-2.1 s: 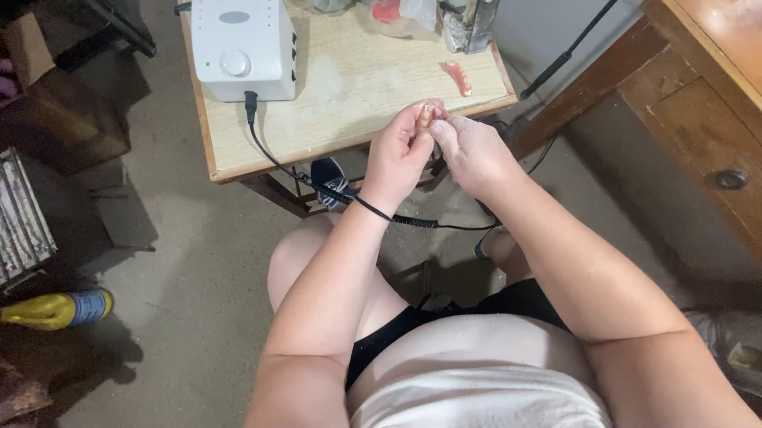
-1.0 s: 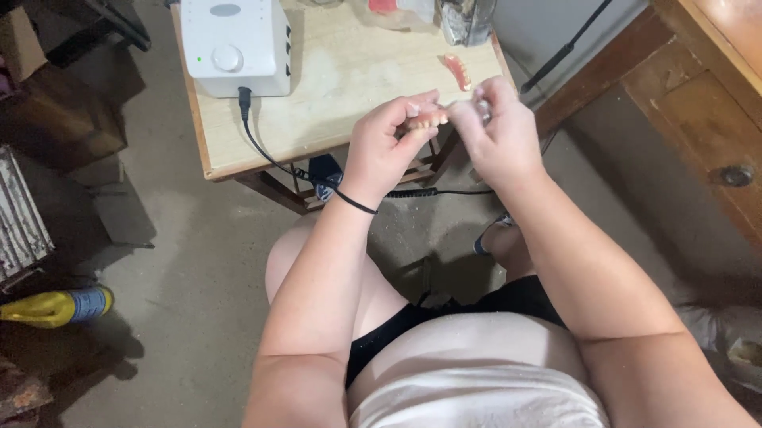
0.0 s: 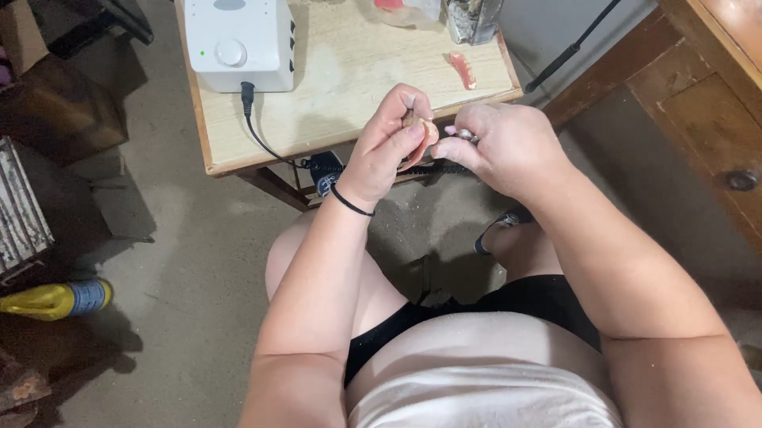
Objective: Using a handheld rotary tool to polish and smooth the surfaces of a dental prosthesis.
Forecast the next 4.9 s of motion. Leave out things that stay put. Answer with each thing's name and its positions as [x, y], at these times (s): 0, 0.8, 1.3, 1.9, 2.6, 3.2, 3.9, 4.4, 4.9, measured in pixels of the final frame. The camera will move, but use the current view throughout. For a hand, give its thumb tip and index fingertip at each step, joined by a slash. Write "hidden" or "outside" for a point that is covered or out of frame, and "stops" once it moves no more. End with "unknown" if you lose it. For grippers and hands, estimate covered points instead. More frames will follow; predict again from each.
broad pink denture with palate plate: [420, 139] [425, 120] [439, 120] [440, 118] [436, 119] [435, 121] [430, 115] [435, 116] [438, 124]
corded rotary polishing handpiece: [469, 137] [471, 129] [502, 125] [469, 142] [468, 136] [470, 136] [494, 122] [492, 156] [504, 139]
left hand: [423, 125]/[430, 119] [423, 110]/[433, 90] [446, 126]/[439, 119] [446, 128]/[438, 119] [432, 123]/[434, 114] [426, 126]/[431, 117] [433, 120]/[431, 114] [429, 118]/[434, 115] [443, 134]/[429, 134]
right hand: [440, 140]/[462, 134] [446, 128]/[461, 136] [463, 116]/[477, 125] [444, 132]/[456, 148] [449, 130]/[451, 136] [450, 132]/[462, 140] [474, 116]/[476, 124] [454, 122]/[455, 132] [461, 126]/[473, 144]

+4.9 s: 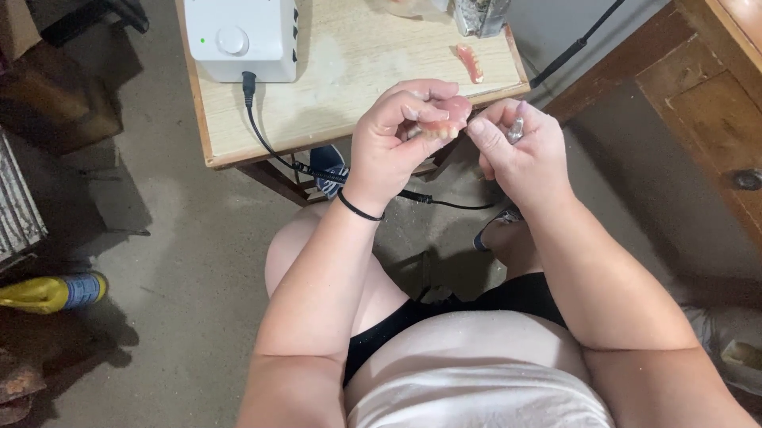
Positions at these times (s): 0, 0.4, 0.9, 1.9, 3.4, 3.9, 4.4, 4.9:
broad pink denture with palate plate: [448, 118] [451, 120] [451, 128] [458, 121] [462, 130] stops
corded rotary polishing handpiece: [514, 134] [518, 138] [527, 133] [524, 138] [537, 131] [540, 143] [534, 147] [531, 147]
left hand: [453, 129]/[439, 128] [455, 131]/[439, 128] [454, 128]/[449, 124] [458, 128]/[451, 94] [459, 128]/[465, 129] [453, 129]/[456, 129] [452, 128]/[455, 132] [467, 136]/[463, 123]
right hand: [470, 120]/[481, 139] [472, 125]/[484, 138] [473, 123]/[479, 121] [473, 126]/[471, 122] [508, 113]/[490, 121] [491, 133]/[491, 116] [479, 144]/[486, 121] [479, 135]/[478, 133]

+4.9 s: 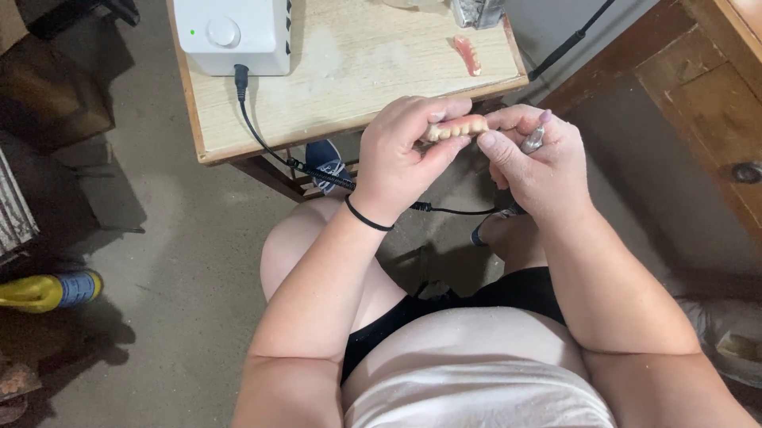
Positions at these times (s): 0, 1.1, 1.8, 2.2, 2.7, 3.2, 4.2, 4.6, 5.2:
broad pink denture with palate plate: [457, 126] [442, 117] [456, 123] [454, 125] [455, 124] [441, 128] stops
corded rotary polishing handpiece: [531, 141] [517, 142] [497, 159] [497, 159] [490, 164] [501, 153] [469, 128] [465, 127] [459, 128]
left hand: [466, 131]/[461, 118] [443, 114]/[417, 113] [452, 121]/[425, 124] [451, 123]/[425, 125] [455, 122]/[428, 124] [438, 112]/[428, 94] [427, 117]/[430, 106] stops
right hand: [478, 130]/[477, 128] [476, 133]/[471, 134] [469, 144]/[460, 147] [472, 146]/[464, 153] [468, 120]/[469, 151] [488, 117]/[481, 134] [461, 137]/[488, 148] [460, 140]/[475, 139] [459, 140]/[471, 141]

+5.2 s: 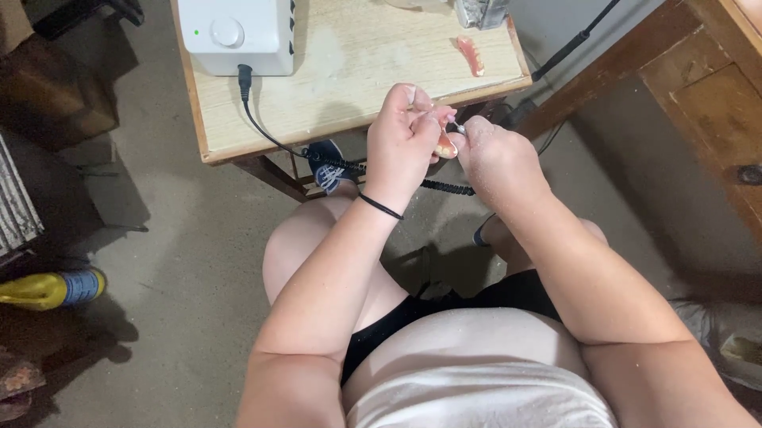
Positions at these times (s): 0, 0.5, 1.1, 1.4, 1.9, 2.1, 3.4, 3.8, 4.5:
broad pink denture with palate plate: [443, 134] [442, 136] [444, 139] [443, 139] [442, 140] [442, 139] [458, 111] [424, 105] [431, 104]
corded rotary polishing handpiece: [461, 128] [458, 131] [458, 131] [458, 131] [455, 133] [455, 134] [513, 123] [473, 131] [458, 121]
left hand: [430, 118]/[430, 109] [428, 119]/[430, 109] [431, 122]/[433, 113] [432, 121]/[432, 114] [431, 122]/[431, 114] [429, 123]/[431, 114] [459, 129]/[455, 102] [428, 101]/[440, 79] [428, 99]/[437, 75]
right hand: [461, 141]/[473, 142] [462, 142]/[471, 143] [462, 141]/[470, 143] [462, 143]/[468, 143] [463, 142]/[468, 144] [462, 142]/[468, 145] [483, 115]/[492, 128] [451, 138]/[464, 146] [434, 129]/[475, 139]

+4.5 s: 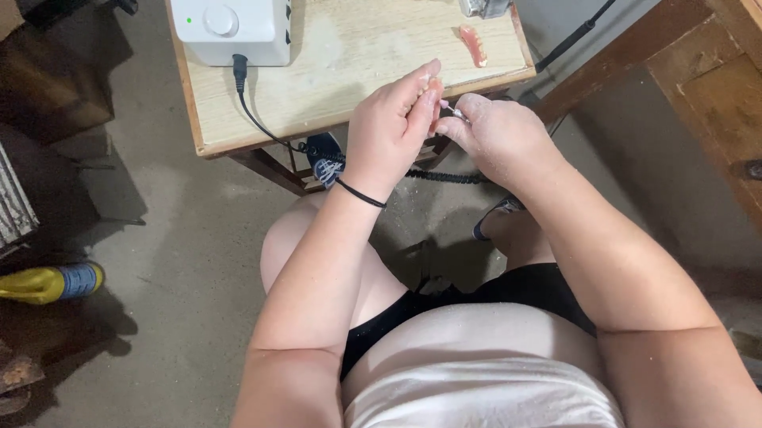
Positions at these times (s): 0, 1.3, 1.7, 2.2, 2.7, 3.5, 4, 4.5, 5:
broad pink denture with palate plate: [432, 97] [429, 97] [428, 95] [428, 95] [432, 93] [430, 93] [430, 92] [427, 90] [396, 77]
corded rotary polishing handpiece: [460, 114] [444, 120] [439, 121] [438, 121] [450, 121] [446, 123] [440, 125] [441, 128] [505, 114]
left hand: [429, 92]/[439, 67] [424, 96]/[431, 74] [423, 97]/[431, 75] [426, 95]/[432, 76] [426, 95]/[440, 71] [425, 95]/[436, 71] [426, 94]/[435, 72] [424, 93]/[431, 73] [394, 75]/[393, 46]
right hand: [435, 123]/[476, 133] [433, 127]/[464, 143] [434, 130]/[464, 140] [436, 128]/[464, 142] [432, 127]/[468, 139] [436, 132]/[466, 144] [431, 126]/[463, 150] [455, 151]/[434, 132] [507, 128]/[481, 106]

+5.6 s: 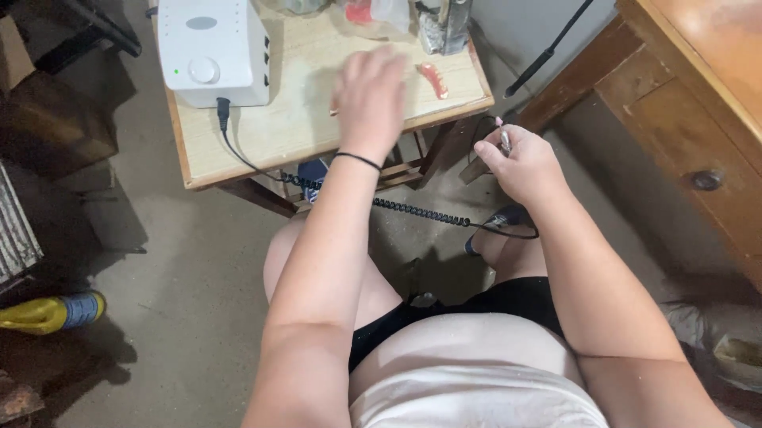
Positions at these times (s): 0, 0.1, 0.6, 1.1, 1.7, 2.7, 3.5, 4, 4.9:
narrow pink partial denture: [433, 80] [433, 80] [453, 79] [532, 127] [541, 125] [539, 140] [536, 146] [539, 143] [526, 138]
corded rotary polishing handpiece: [505, 143] [506, 147] [517, 145] [551, 152] [553, 153] [560, 142] [553, 141] [550, 145] [553, 161]
left hand: [398, 84]/[407, 59] [426, 98]/[432, 101] [447, 94]/[439, 88] [505, 141]/[497, 134] [513, 142]/[507, 132] [514, 155]/[515, 150] [505, 141]/[512, 129] [504, 140]/[515, 125] [503, 134]/[489, 122]
right hand: [479, 145]/[487, 152] [480, 150]/[485, 153] [493, 144]/[496, 156] [526, 118]/[517, 118] [534, 127]/[522, 120] [534, 134]/[523, 134] [529, 135]/[523, 150] [526, 140]/[520, 158] [504, 166]/[518, 137]

